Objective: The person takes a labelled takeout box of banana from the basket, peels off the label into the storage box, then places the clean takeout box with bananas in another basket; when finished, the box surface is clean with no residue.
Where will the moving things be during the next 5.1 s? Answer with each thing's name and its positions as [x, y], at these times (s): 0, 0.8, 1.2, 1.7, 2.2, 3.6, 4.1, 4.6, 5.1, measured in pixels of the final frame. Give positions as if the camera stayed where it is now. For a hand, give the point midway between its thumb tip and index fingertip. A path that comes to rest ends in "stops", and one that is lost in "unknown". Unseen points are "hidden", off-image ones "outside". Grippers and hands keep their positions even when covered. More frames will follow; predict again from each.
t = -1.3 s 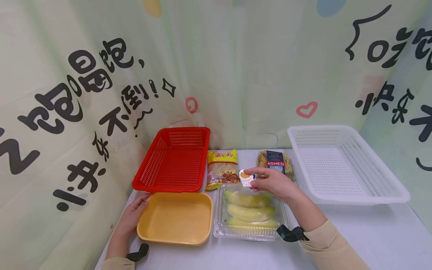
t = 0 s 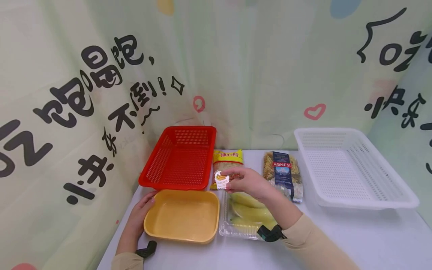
small white banana label: [221, 180] [179, 201] [172, 207] [170, 207] [170, 211] [172, 212] [174, 218] [176, 220] [177, 220]
right hand: [228, 179] [186, 199] [180, 205] [178, 205] [179, 208] [179, 209] [182, 214] [184, 216] [186, 215]

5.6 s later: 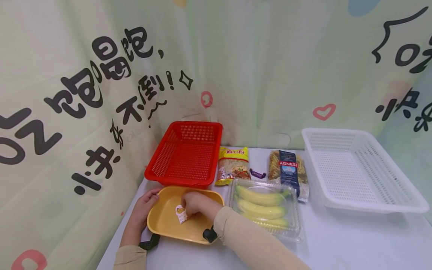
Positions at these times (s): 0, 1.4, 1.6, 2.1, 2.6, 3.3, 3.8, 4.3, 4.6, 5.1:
left hand: [169, 190] [168, 190] [168, 190] [168, 190] [166, 189] [165, 189] [166, 188] [162, 188] [156, 188] [202, 187]
right hand: [193, 210] [197, 209] [207, 203] [260, 188] [295, 189] [299, 194] stops

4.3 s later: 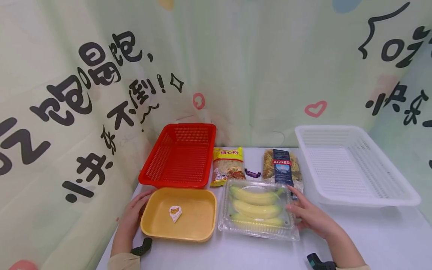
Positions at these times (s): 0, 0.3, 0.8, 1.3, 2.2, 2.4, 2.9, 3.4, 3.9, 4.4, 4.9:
clear plastic box of bananas: [258, 208] [258, 208] [258, 208] [258, 208] [258, 208] [258, 208] [260, 209] [260, 209] [261, 206] [262, 200] [260, 193]
left hand: [157, 192] [151, 191] [196, 189] [236, 193] [241, 196] [237, 195] unknown
right hand: [291, 193] [291, 193] [291, 193] [291, 193] [293, 193] [293, 193] [293, 193] [293, 193] [294, 189] [295, 184] [295, 177]

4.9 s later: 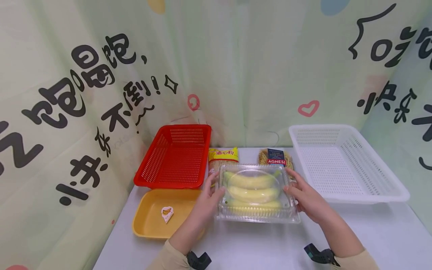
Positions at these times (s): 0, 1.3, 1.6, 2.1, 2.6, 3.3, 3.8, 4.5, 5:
clear plastic box of bananas: [254, 192] [249, 191] [247, 190] [242, 185] [243, 186] [245, 188] [245, 188] [244, 186] [243, 181]
left hand: [227, 177] [227, 167] [225, 166] [220, 165] [220, 166] [225, 160] [234, 164] [230, 163] [227, 163]
right hand: [289, 176] [283, 173] [285, 174] [281, 179] [278, 178] [283, 176] [283, 175] [285, 172] [287, 168]

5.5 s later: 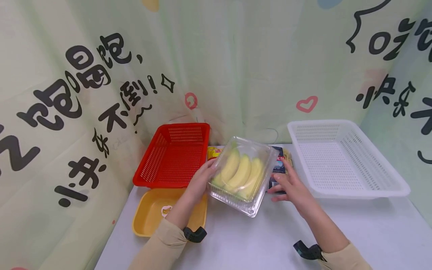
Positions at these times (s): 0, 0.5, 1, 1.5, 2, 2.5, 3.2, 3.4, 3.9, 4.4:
clear plastic box of bananas: [242, 175] [242, 174] [245, 173] [245, 172] [243, 171] [236, 165] [214, 153] [206, 150] [190, 147] [181, 148]
left hand: [223, 161] [223, 164] [225, 165] [225, 165] [223, 164] [217, 159] [198, 148] [190, 146] [176, 146] [168, 147]
right hand: [283, 165] [274, 166] [270, 166] [271, 163] [268, 163] [262, 161] [238, 147] [230, 144] [212, 141] [202, 145]

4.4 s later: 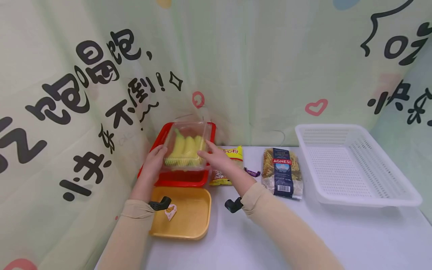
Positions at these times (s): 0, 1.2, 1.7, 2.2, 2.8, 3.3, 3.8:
clear plastic box of bananas: [186, 147] [181, 154] [180, 157] stops
right hand: [208, 145] [195, 153] [193, 154] [193, 155] [193, 154] [197, 154] unknown

